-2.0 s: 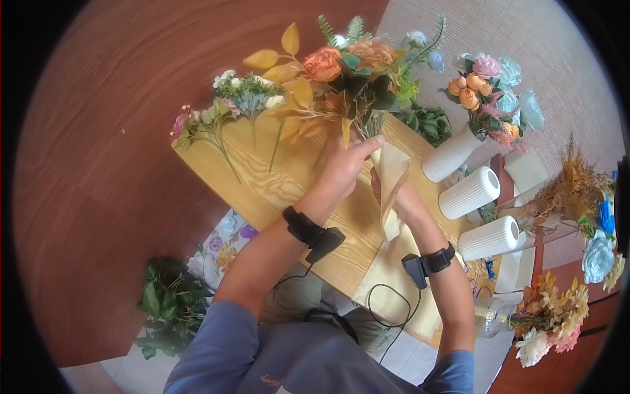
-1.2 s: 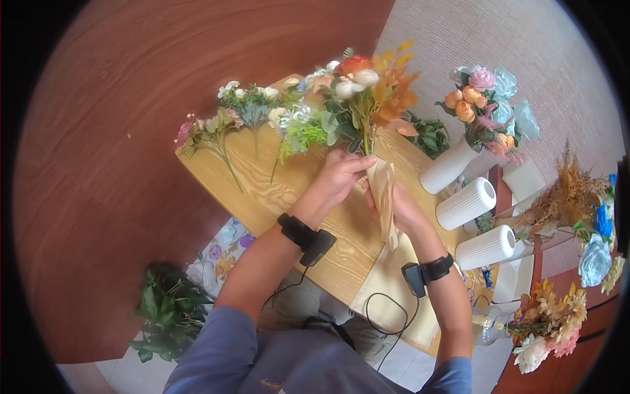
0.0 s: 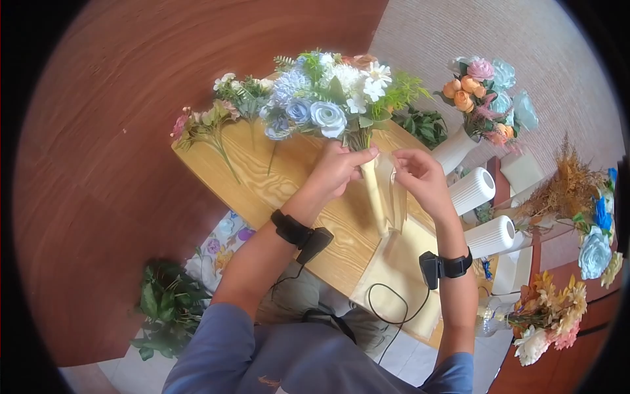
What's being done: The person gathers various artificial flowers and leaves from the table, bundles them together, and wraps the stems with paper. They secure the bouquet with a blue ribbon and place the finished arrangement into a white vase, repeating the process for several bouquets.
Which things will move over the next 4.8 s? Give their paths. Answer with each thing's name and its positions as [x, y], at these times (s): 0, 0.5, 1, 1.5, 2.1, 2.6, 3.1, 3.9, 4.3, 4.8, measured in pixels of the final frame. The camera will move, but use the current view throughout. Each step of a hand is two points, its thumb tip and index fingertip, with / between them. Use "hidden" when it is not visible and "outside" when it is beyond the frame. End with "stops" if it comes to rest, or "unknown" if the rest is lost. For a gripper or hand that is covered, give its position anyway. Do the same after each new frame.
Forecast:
mixed artificial flower bouquet: [340, 103] [341, 104] [324, 108] [316, 114] [318, 117] [343, 91] [345, 88] [346, 87] [336, 93] [351, 93]
cream paper stem wrap: [382, 195] [385, 191] [371, 172] [366, 163] [367, 167] [382, 183] [386, 181] [381, 182] [373, 157] [381, 171]
left hand: [373, 151]/[376, 148] [376, 148]/[377, 146] [366, 144]/[366, 141] [359, 142]/[362, 139] [362, 144]/[365, 141] [368, 139]/[379, 136] [372, 141]/[378, 143] [369, 139]/[383, 137] [372, 135]/[369, 136] [381, 141]/[393, 149]
right hand: [398, 172]/[395, 156] [399, 157]/[395, 149] [384, 171]/[384, 166] [376, 179]/[370, 169] [371, 163]/[377, 170] [379, 157]/[369, 181] [373, 166]/[368, 184] [372, 169]/[374, 186] [375, 168]/[383, 143] [385, 171]/[376, 171]

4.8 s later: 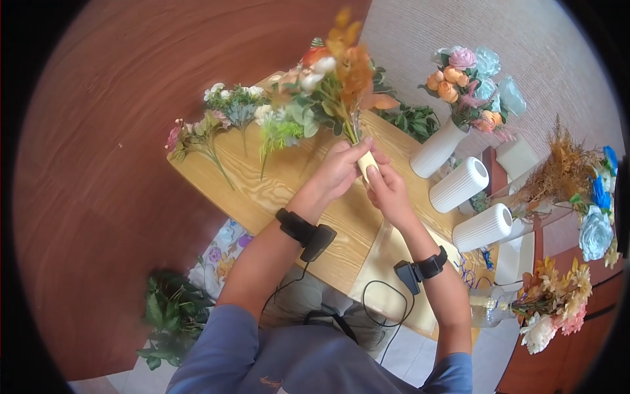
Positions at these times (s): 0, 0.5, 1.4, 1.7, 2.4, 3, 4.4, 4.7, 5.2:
mixed artificial flower bouquet: [333, 94] [322, 99] [366, 102] [361, 100] [356, 106] [358, 106] [355, 109] [358, 108] [373, 103]
cream paper stem wrap: [368, 167] [371, 165] [379, 194] [377, 191] [372, 196] [373, 199] [370, 200] [370, 202] [376, 200]
blue ribbon: hidden hidden hidden [477, 281] [493, 247] [480, 246] [478, 259] [446, 265] [449, 249]
blue ribbon: hidden hidden [480, 273] [480, 273] [481, 253] [469, 253] [457, 253] stops
left hand: [365, 138]/[378, 145] [373, 149]/[386, 157] [385, 146]/[383, 168] [383, 143]/[377, 166] [380, 153]/[370, 172] [384, 157]/[375, 172] [379, 159]/[369, 174] [381, 161]/[372, 176] [393, 167]/[399, 172]
right hand: [371, 167]/[363, 167] [381, 169]/[372, 183] [492, 192]/[484, 193] [479, 238]/[478, 230] [498, 233]/[495, 242] [483, 233]/[480, 237] [480, 242]/[479, 243] [440, 252]/[440, 254] [465, 226]/[465, 229]

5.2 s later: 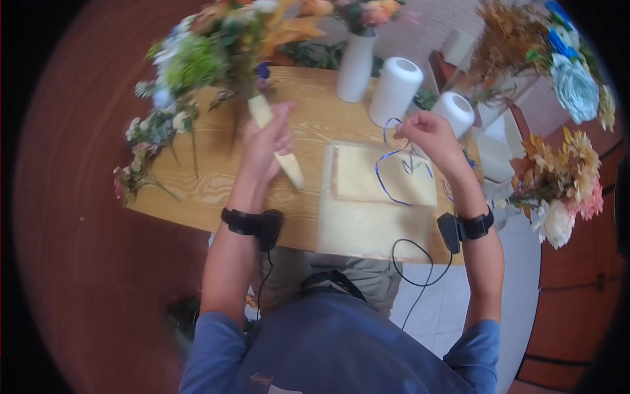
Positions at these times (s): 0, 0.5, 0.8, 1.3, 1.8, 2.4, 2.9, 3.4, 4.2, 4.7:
mixed artificial flower bouquet: [224, 61] [233, 44] [230, 53] [228, 57] [239, 52] [210, 66] [202, 80] [216, 70] [226, 68] [224, 72]
cream paper stem wrap: [279, 146] [268, 139] [267, 140] [266, 138] [268, 135] [266, 139] [266, 115] [282, 114] [291, 104] [291, 107]
blue ribbon: [384, 161] [326, 115] [273, 122] [265, 113] [250, 124] [238, 109] [243, 105] [256, 115] [260, 107] [252, 111]
left hand: [277, 105]/[290, 107] [273, 102]/[278, 90] [275, 116]/[282, 105] [279, 116]/[280, 113] [275, 107]/[284, 112] [232, 105]/[275, 101] [239, 104]/[273, 96] [261, 111]/[272, 115] [275, 125]/[279, 135] [253, 116]/[251, 109]
right hand: [400, 128]/[404, 132] [309, 93]/[321, 92] [282, 111]/[290, 110] [266, 120]/[271, 124] [257, 125]/[266, 137] [267, 135]/[273, 116] [263, 126]/[267, 118] [276, 112]/[273, 99] [283, 99]/[283, 100] [284, 104]/[283, 103]

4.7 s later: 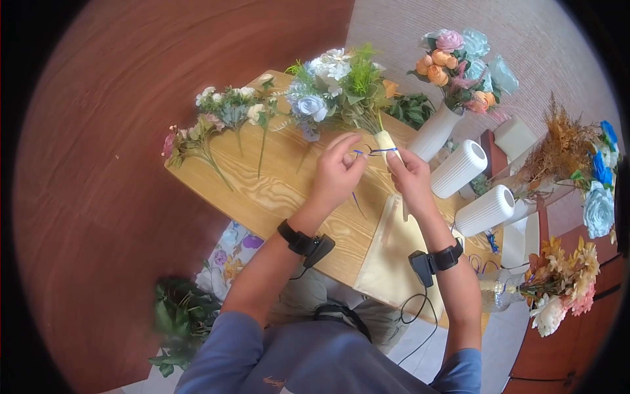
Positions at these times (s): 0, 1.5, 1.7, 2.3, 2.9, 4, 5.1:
mixed artificial flower bouquet: [345, 97] [336, 97] [339, 97] [319, 98] [324, 101] [317, 114] [354, 99]
cream paper stem wrap: [392, 158] [388, 160] [391, 163] [386, 181] [386, 184] [397, 204] [397, 154]
blue ribbon: [372, 152] [381, 158] [381, 159] [370, 169] [370, 170] [399, 146] [393, 144]
left hand: [359, 152]/[358, 144] [378, 162]/[382, 166] [368, 159]/[377, 163] [372, 158]/[373, 161] [365, 162]/[368, 163] [398, 140]/[396, 133] [385, 152]/[392, 157]
right hand: [390, 154]/[384, 150] [391, 156]/[382, 159] [395, 156]/[386, 163] [386, 164]/[372, 166] [384, 167]/[370, 169] [372, 163]/[368, 156] [395, 153]/[385, 155]

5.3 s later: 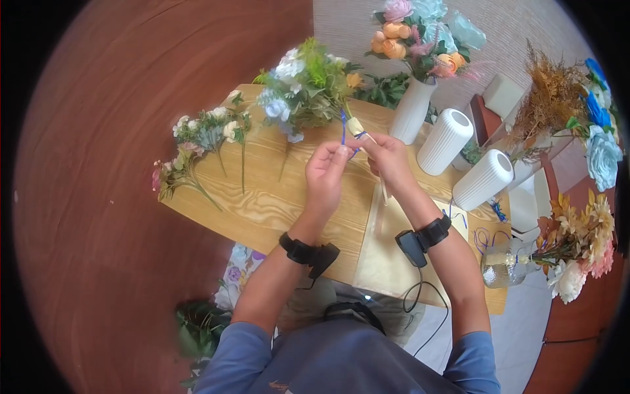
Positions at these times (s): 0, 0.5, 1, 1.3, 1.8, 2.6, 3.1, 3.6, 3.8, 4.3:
mixed artificial flower bouquet: [310, 94] [291, 86] [284, 106] [283, 118] [292, 129] [312, 115] [314, 101] [295, 96] [288, 103] [287, 122]
cream paper stem wrap: [366, 141] [359, 164] [357, 159] [356, 160] [355, 161] [375, 166] [367, 164] [361, 168] stops
blue ribbon: [352, 138] [339, 144] [346, 147] [377, 130] [351, 161] [360, 137] [346, 143] [348, 148] [350, 152] [353, 155]
left hand: [340, 148]/[348, 147] [332, 148]/[337, 147] [344, 157]/[347, 162] [353, 136]/[351, 137] [365, 132]/[362, 138] [356, 139]/[357, 152] [327, 139]/[331, 148] [339, 148]/[342, 150] [343, 152]/[347, 155] [343, 150]/[352, 159]
right hand: [363, 137]/[356, 143] [352, 141]/[341, 146] [352, 149]/[345, 144] [351, 158]/[349, 150] [353, 164]/[353, 156] [360, 154]/[359, 160] [361, 143]/[356, 152] [356, 149]/[346, 151] [354, 154]/[344, 157] [354, 161]/[346, 162]

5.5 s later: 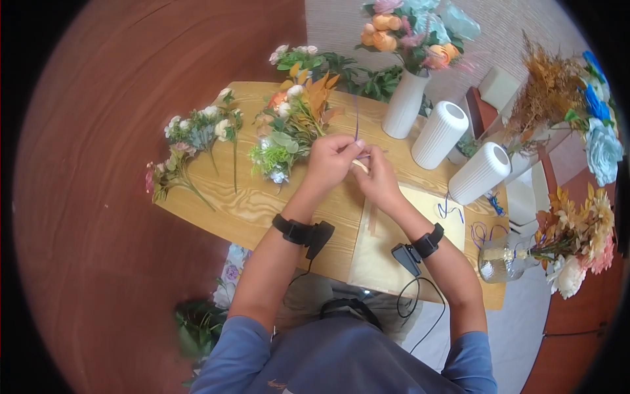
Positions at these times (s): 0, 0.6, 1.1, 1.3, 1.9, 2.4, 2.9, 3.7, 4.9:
mixed artificial flower bouquet: [293, 123] [307, 97] [279, 104] [262, 118] [285, 116] [293, 132] [311, 145] [307, 149] [318, 150]
cream paper stem wrap: [362, 167] [359, 152] [348, 165] [344, 171] [353, 168] [352, 203] [347, 216] stops
blue ribbon: [356, 136] [346, 143] [344, 153] [340, 158] [349, 158] [346, 174] [348, 186] [341, 183] [337, 188]
left hand: [359, 143]/[363, 149] [340, 149]/[351, 157] [327, 144]/[336, 148] [336, 138]/[343, 148] [333, 153]/[344, 146] [337, 167]/[342, 166] [339, 191]/[332, 194] [340, 188]/[338, 185] [334, 186]/[333, 183]
right hand: [353, 165]/[360, 152] [355, 147]/[349, 154] [346, 156]/[337, 151] [343, 162]/[330, 155] [346, 165]/[343, 154] [347, 183]/[346, 171] [351, 186]/[349, 179] [345, 184]/[341, 175] [351, 194]/[344, 186]

